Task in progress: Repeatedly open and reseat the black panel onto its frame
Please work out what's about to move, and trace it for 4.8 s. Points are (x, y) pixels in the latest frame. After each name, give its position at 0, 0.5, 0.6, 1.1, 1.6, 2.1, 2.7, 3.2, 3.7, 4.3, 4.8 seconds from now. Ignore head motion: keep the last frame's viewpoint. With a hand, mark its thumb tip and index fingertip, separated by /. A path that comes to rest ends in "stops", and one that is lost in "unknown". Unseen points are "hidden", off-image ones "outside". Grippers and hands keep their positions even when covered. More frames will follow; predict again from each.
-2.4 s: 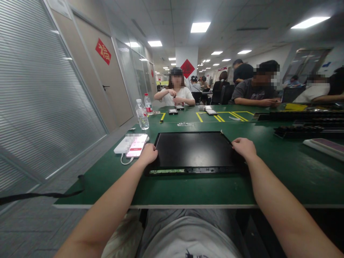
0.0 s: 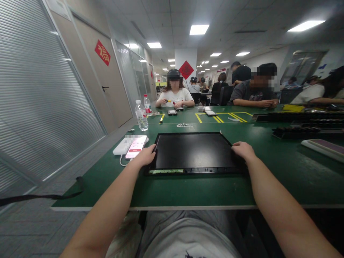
black flat panel: (193, 150) (193, 149) (194, 147) (193, 146) (193, 148) (194, 146) (193, 140) (196, 138) (203, 139) (228, 128) (257, 132)
left hand: (154, 153)/(157, 146) (152, 152)/(158, 142) (153, 150)/(157, 139) (159, 141)/(155, 137) (163, 148)/(161, 144) (164, 145)/(162, 140) (161, 140)/(157, 130) (156, 140)/(157, 132) (160, 142)/(158, 138) (165, 149)/(162, 143) (166, 153)/(165, 148)
right hand: (233, 148)/(232, 146) (234, 150)/(232, 146) (234, 150)/(232, 146) (233, 148)/(231, 147) (231, 145)/(231, 146) (231, 143)/(231, 146) (231, 138)/(229, 139) (237, 133)/(229, 136) (239, 132)/(235, 135) (251, 134)/(253, 133) (261, 139)/(269, 138)

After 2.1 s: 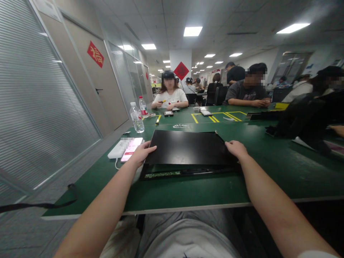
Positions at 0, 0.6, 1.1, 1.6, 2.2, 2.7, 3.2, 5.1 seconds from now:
black flat panel: (189, 147) (188, 142) (191, 139) (197, 140) (221, 129) (249, 132) (248, 135) (244, 134)
left hand: (159, 148)/(157, 143) (156, 143)/(152, 133) (151, 143)/(152, 135) (155, 145)/(153, 141) (160, 151)/(158, 145) (161, 155)/(161, 150) (161, 156)/(161, 152) (160, 157)/(161, 153)
right hand: (225, 143)/(226, 146) (225, 138)/(224, 139) (230, 133)/(222, 136) (232, 132)/(228, 135) (243, 133)/(245, 133) (253, 138)/(260, 137) (253, 141)/(259, 138) (248, 141)/(259, 140)

